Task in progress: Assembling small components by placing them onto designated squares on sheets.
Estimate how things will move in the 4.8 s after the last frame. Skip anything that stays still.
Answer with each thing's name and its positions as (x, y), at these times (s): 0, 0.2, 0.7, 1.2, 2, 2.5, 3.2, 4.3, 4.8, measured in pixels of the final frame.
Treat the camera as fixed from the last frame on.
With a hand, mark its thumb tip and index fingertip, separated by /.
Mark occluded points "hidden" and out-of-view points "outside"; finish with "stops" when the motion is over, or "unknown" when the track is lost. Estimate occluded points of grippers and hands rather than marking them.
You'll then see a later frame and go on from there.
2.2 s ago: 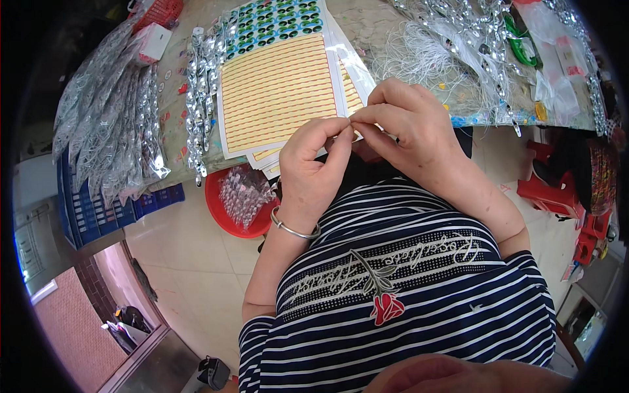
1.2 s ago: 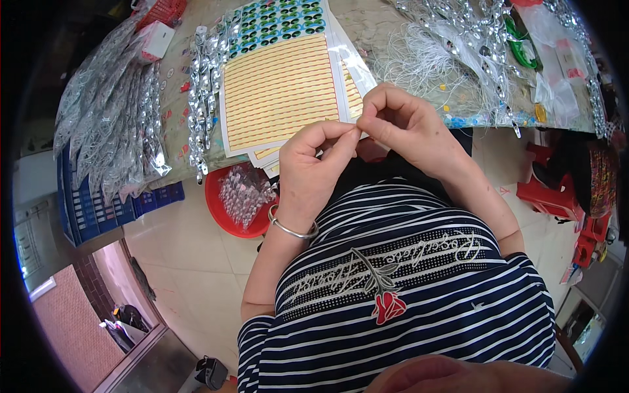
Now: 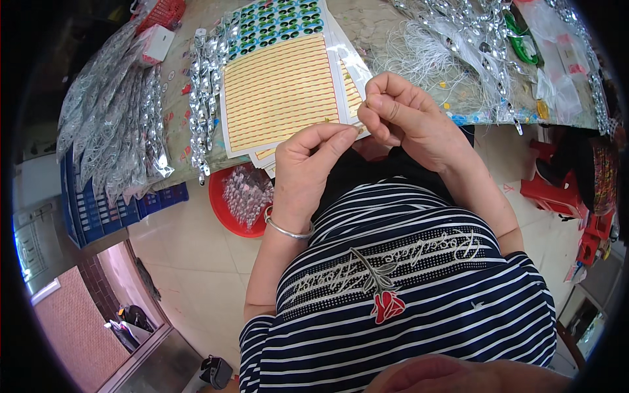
twisted silver spiral rod: hidden (342, 132) (349, 165) (198, 93) (197, 61) (197, 61) hidden hidden hidden
twisted silver spiral rod: hidden hidden hidden hidden hidden hidden (305, 63) (284, 65) (340, 95)
left hand: (349, 135)/(354, 129) (331, 136)/(333, 130) (345, 182)/(347, 163) (201, 131)/(193, 115) (195, 100)/(187, 79) (213, 102)/(201, 85) (291, 52)/(281, 39) (282, 86)/(290, 71) (336, 115)/(339, 91)
right hand: (373, 97)/(368, 104) (410, 64)/(406, 70) (429, 57)/(426, 62) (436, 52)/(428, 54) outside outside (381, 109)/(378, 95) (371, 56)/(378, 54) (383, 65)/(382, 69)

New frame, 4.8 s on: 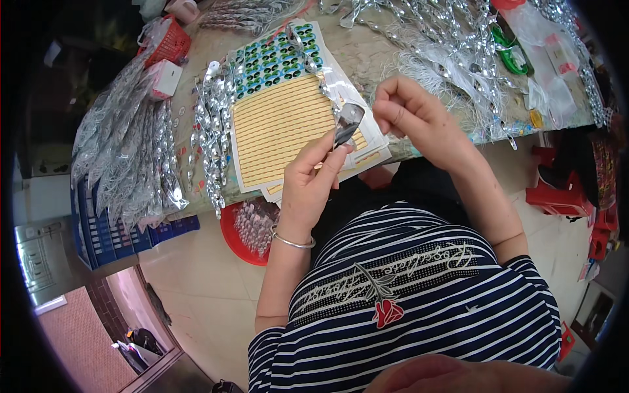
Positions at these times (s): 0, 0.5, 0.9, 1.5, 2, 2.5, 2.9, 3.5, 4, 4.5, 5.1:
twisted silver spiral rod: (343, 133) (336, 135) (333, 137) (336, 137) (353, 154) (353, 166) (354, 174) (287, 196) hidden hidden hidden
thin white string: hidden (350, 127) (353, 125) (352, 123) (359, 128) (360, 144) (367, 158) (359, 154) (351, 150) (369, 139) (360, 156)
left hand: (340, 152)/(342, 129) (343, 158)/(331, 122) (341, 161)/(331, 124) (341, 162)/(336, 131) (355, 176)/(351, 130) (352, 183)/(357, 145) (350, 174)/(353, 159) (285, 179)/(286, 171) (345, 159)/(351, 153) (348, 166)/(354, 162) (355, 166)/(361, 160)
right hand: (379, 105)/(378, 108) (368, 132)/(359, 115) (371, 130)/(365, 114) (368, 131)/(363, 115) (368, 134)/(362, 118) (370, 139)/(369, 139) (348, 155)/(348, 161) (430, 116)/(427, 117) (366, 150)/(364, 147) (382, 125)/(377, 127) (365, 145)/(361, 145)

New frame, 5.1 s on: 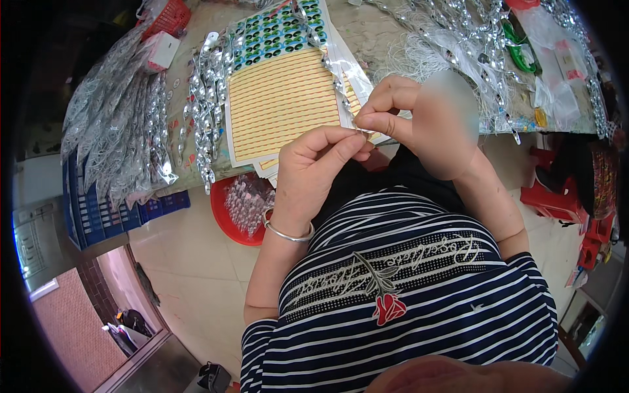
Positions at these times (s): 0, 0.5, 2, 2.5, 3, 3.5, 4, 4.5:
left hand: (356, 142)/(363, 136) (356, 142)/(361, 133) (344, 140)/(342, 134) (355, 137)/(357, 130) (349, 135)/(353, 135) (359, 141)/(359, 144) (352, 136)/(353, 136) (350, 142)/(351, 134)
right hand: (369, 120)/(364, 119) (364, 122)/(363, 120) (396, 109)/(398, 112) (380, 130)/(376, 127) (369, 142)/(369, 133) (365, 125)/(363, 128) (374, 129)/(370, 128) (372, 134)/(366, 126)

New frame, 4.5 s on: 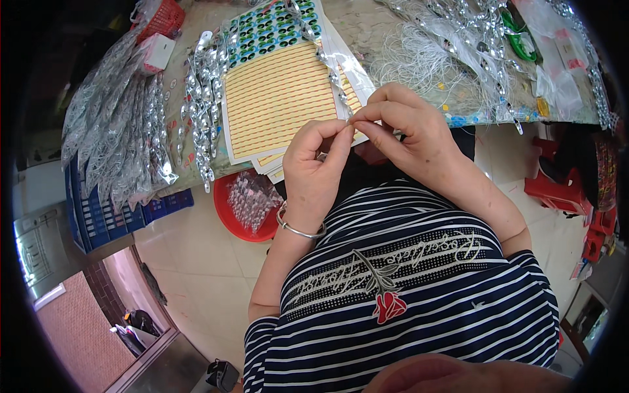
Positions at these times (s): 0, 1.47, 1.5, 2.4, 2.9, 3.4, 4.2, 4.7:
twisted silver spiral rod: hidden hidden hidden (361, 150) (338, 171) (188, 95) hidden hidden
twisted silver spiral rod: (319, 50) (319, 50) (319, 50) (319, 50) (319, 50) (311, 38) (282, 86) (308, 91)
thin white string: (350, 122) (351, 128) (351, 128) (376, 124) hidden hidden hidden hidden
left hand: (346, 136)/(347, 127) (348, 138)/(349, 133) (349, 139)/(349, 133) (357, 158)/(363, 156) (339, 188)/(341, 166) (195, 110)/(182, 94) (271, 54)/(255, 36) (309, 111)/(307, 92)
right hand: (367, 127)/(362, 118) (361, 127)/(358, 128) (360, 128)/(356, 127) (396, 83)/(393, 88) (429, 48)/(425, 51) (341, 92)/(350, 76) (319, 148)/(312, 122) (397, 70)/(397, 66)

